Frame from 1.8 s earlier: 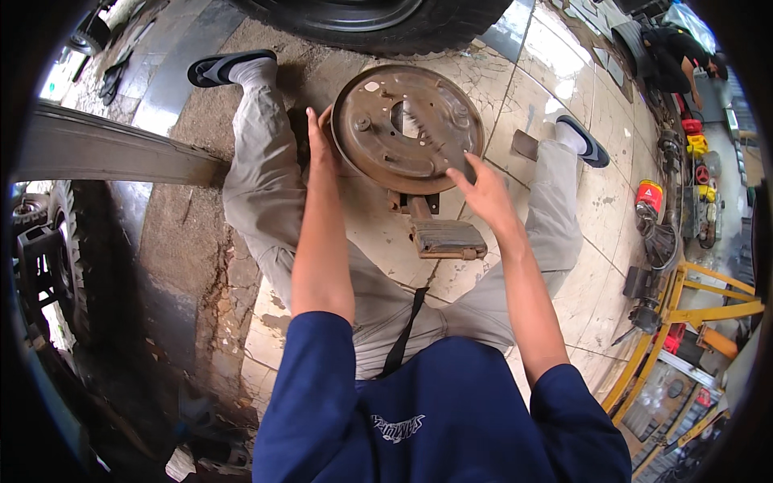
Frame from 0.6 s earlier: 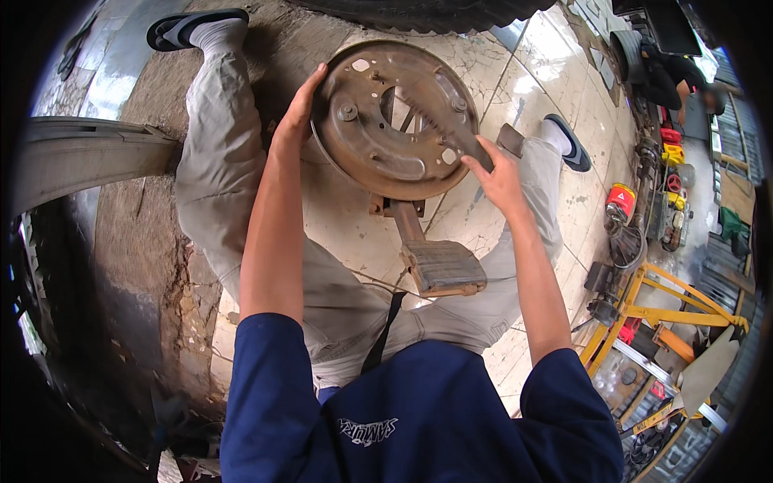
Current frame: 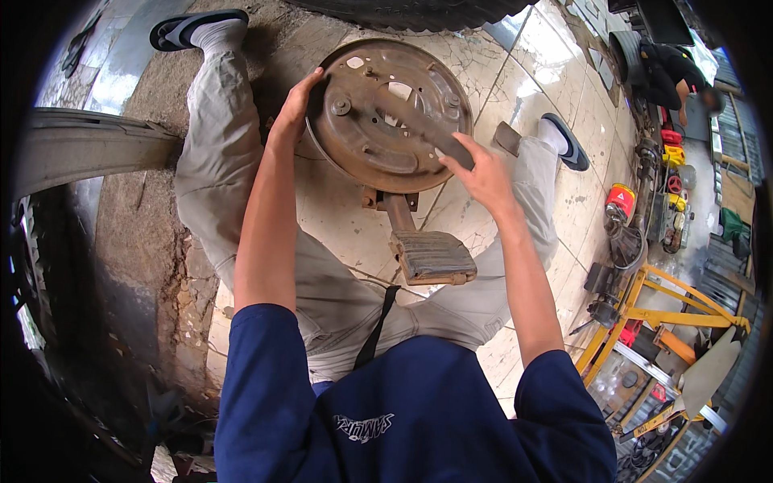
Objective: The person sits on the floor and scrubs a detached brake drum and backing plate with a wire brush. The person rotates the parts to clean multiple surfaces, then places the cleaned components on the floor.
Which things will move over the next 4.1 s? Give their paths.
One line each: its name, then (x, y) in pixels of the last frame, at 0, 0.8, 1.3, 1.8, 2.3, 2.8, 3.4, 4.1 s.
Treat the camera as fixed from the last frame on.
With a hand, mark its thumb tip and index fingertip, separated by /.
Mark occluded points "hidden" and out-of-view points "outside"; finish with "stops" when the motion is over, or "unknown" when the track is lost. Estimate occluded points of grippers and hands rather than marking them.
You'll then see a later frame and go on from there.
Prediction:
rusty round brake backing plate: (389, 116) (391, 114) (392, 114) (391, 113) (387, 109) (382, 101) (395, 107) (384, 104)
wire brush: (418, 123) (433, 120) (432, 149) (433, 160) (436, 157) (432, 141) (421, 163) (439, 146)
left hand: (317, 70)/(329, 77) (319, 69)/(325, 75) (321, 67)/(326, 73) (319, 65)/(328, 73) (308, 78)/(319, 85) (299, 80)/(308, 81) (309, 78)/(326, 83) (299, 79)/(320, 81)
right hand: (446, 153)/(464, 132) (451, 162)/(469, 150) (456, 187)/(464, 178) (449, 204)/(458, 186) (451, 200)/(458, 192) (451, 188)/(462, 185) (450, 216)/(453, 203) (455, 197)/(467, 172)

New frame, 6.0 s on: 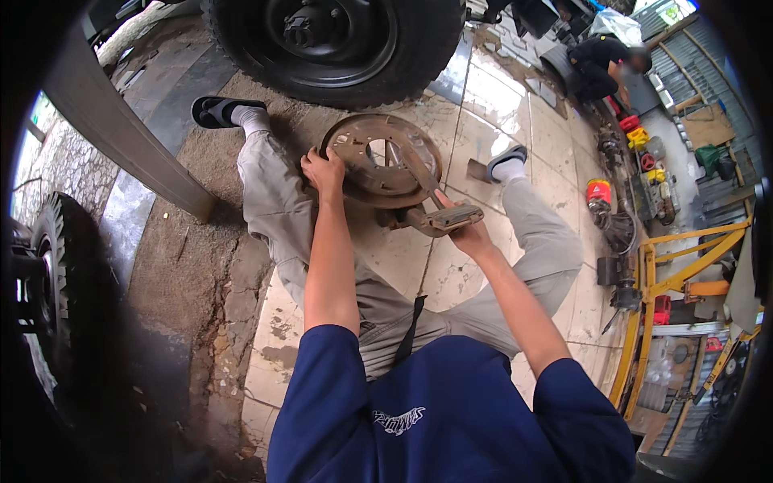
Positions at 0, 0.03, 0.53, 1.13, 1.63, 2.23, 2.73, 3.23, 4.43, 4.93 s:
rusty round brake backing plate: (382, 159) (381, 155) (379, 154) (379, 154) (379, 154) (379, 154) (379, 154) (373, 162) (474, 183) (474, 183)
wire brush: (417, 165) (415, 168) (397, 171) (423, 172) (412, 170) (427, 174) (418, 170) (422, 167) (438, 202) (491, 198)
left hand: (324, 144)/(307, 145) (326, 142)/(308, 142) (358, 59)/(352, 47) outside/(317, 4) (332, 30)/(320, 37) (315, 46)/(303, 47) (381, 135)/(382, 128) (366, 142)/(368, 134) (389, 146)/(373, 131) (432, 219)/(451, 201)
right hand: (446, 215)/(437, 187) (446, 215)/(435, 186) (435, 207)/(419, 185) (437, 191)/(428, 164) (443, 191)/(429, 163) (444, 209)/(431, 177) (441, 211)/(427, 180) (446, 205)/(435, 177) (454, 249)/(456, 233) (491, 229)/(490, 227)

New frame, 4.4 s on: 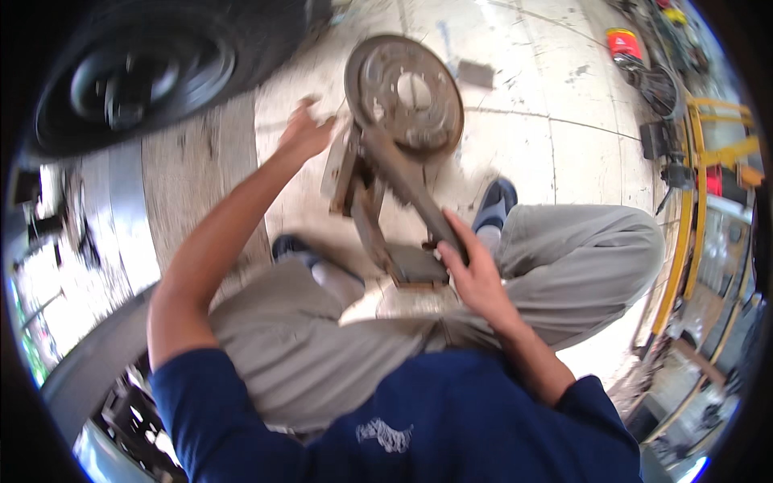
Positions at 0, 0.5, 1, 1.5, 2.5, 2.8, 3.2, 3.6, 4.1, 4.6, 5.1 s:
rusty round brake backing plate: (406, 97) (406, 97) (406, 97) (406, 97) (472, 98) (479, 93) (480, 86) (464, 84) (447, 107) (454, 112) (453, 113)
wire brush: (411, 191) (488, 153) (506, 161) (508, 150) (467, 87) (472, 71) (487, 60) (470, 57) (451, 76) (456, 89) (473, 91)
rusty pedal with metal bracket: (370, 217) (370, 217) (385, 194) (386, 196) (394, 189) (404, 178) (449, 159) (384, 149) (372, 170) stops
left hand: (334, 113)/(310, 100) (426, 177)/(443, 145) (391, 265)/(399, 248) (399, 251)/(398, 246) (411, 256)/(417, 243) (428, 248)/(441, 230) (465, 221)/(472, 200) (365, 189)/(382, 168) (359, 216)/(382, 196) (339, 143)/(349, 115) (383, 103)/(407, 79)
right hand: (443, 259)/(447, 223) (490, 216)/(495, 194) (509, 219)/(507, 203) (480, 193)/(486, 172) (467, 151)/(468, 116) (487, 132)/(481, 102) (514, 116)/(503, 91) (486, 115)/(480, 90) (450, 138)/(456, 112) (433, 149)/(449, 118) (478, 130)/(480, 115)

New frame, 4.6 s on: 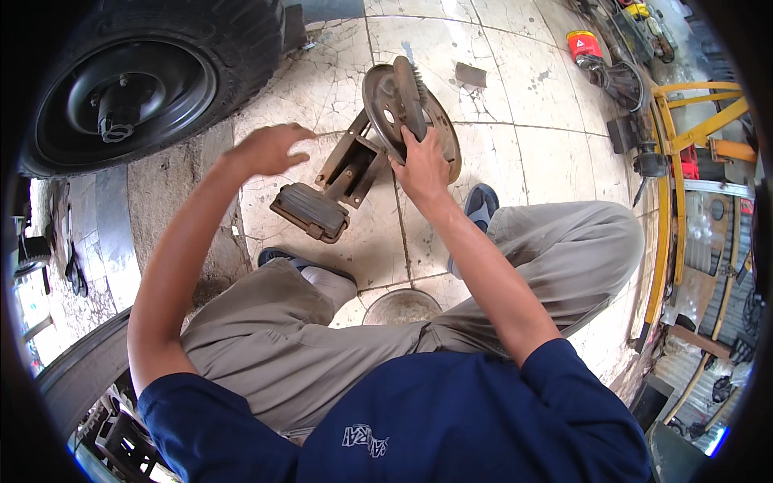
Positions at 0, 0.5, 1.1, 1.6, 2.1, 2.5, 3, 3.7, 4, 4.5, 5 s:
wire brush: (409, 100) (424, 99) (430, 157) (424, 155) (433, 157) (417, 159) (426, 157) (426, 159) (436, 155) (428, 150) (429, 150)
left hand: (303, 162)/(312, 136) (342, 120)/(362, 95) (358, 129)/(365, 116) (348, 124)/(359, 111) (347, 130)/(366, 101) (353, 121)/(370, 96) stops
right hand: (393, 160)/(405, 128) (432, 134)/(434, 121) (434, 200)/(445, 184) (428, 192)/(438, 179) (440, 196)/(452, 174) (436, 208)/(445, 182) (435, 207)/(444, 183) (437, 202)/(444, 185) (442, 199)/(449, 189) (434, 198)/(439, 186) (437, 192)/(436, 186)

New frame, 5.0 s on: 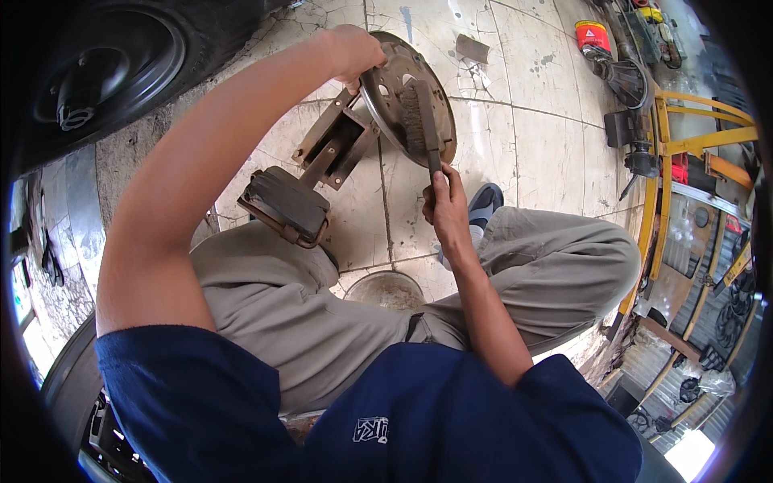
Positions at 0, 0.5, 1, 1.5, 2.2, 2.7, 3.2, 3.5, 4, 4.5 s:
wire brush: (428, 130) (441, 141) (421, 134) (413, 134) (437, 140) (437, 142) (431, 138) (433, 138) (420, 138) (430, 137)
left hand: (343, 92)/(371, 66) (356, 103)/(379, 60) (360, 106)/(372, 61) (361, 104)/(372, 62) (366, 91)/(375, 61) (355, 97)/(371, 63) (358, 98)/(375, 62) (362, 100)/(377, 65) (346, 99)/(369, 55) (350, 90)/(369, 45)
right hand: (433, 177)/(431, 169) (435, 181)/(447, 160) (425, 180)/(437, 155) (426, 183)/(436, 157) (430, 180)/(446, 154) (425, 186)/(444, 160) (428, 182)/(445, 160) (426, 184)/(447, 154) (423, 184)/(444, 149) (430, 181)/(446, 155)

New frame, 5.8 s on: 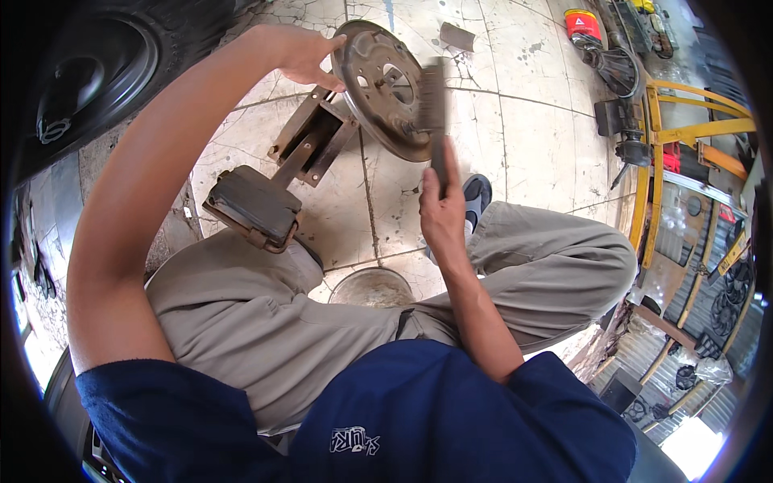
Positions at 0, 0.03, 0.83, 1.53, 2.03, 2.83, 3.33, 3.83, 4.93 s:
wire brush: (437, 123) (419, 129) (431, 121) (420, 94) (416, 89) (414, 89) (418, 90) (416, 93) (401, 108)
left hand: (340, 90)/(346, 33) (338, 90)/(344, 32) (331, 90)/(348, 37) (332, 71)/(350, 35) (328, 73)/(345, 39) (327, 74)/(348, 38) (326, 76)/(349, 37) (324, 75)/(350, 37) (282, 55)/(311, 12)
right hand: (424, 173)/(444, 143) (418, 174)/(437, 141) (429, 162)/(448, 141) (417, 141)/(433, 112) (416, 122)/(431, 99) (414, 124)/(431, 96) (416, 125)/(433, 102) (415, 131)/(435, 105) (399, 143)/(418, 123)

